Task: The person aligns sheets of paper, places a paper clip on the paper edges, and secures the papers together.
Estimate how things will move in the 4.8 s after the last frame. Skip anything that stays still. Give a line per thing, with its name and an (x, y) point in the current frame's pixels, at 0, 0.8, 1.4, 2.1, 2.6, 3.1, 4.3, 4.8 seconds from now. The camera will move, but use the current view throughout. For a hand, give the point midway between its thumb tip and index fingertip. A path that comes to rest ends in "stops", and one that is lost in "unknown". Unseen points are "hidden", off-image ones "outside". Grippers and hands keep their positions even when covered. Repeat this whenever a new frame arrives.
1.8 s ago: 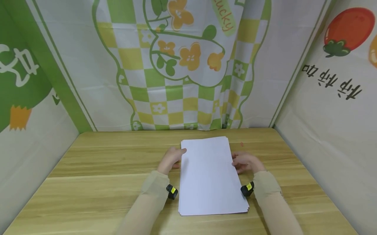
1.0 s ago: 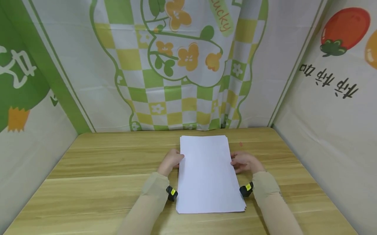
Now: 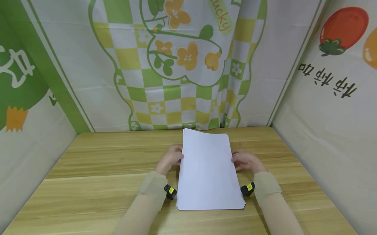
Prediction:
stack of white paper: (208, 170) (210, 168) (208, 165) (207, 158) (207, 153) (207, 149) (209, 142) (208, 139)
left hand: (179, 153) (182, 150) (180, 149) (179, 143) (180, 139) (179, 136) (178, 131) (178, 130)
right hand: (224, 156) (224, 154) (224, 150) (224, 142) (225, 139) (225, 135) (227, 131) (227, 128)

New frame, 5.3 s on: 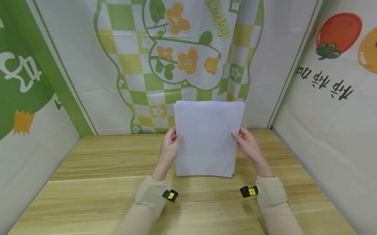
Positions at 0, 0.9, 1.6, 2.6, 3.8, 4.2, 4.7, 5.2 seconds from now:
left hand: (177, 132) (175, 133) (177, 136) (177, 139) stops
right hand: (226, 129) (223, 131) (221, 137) stops

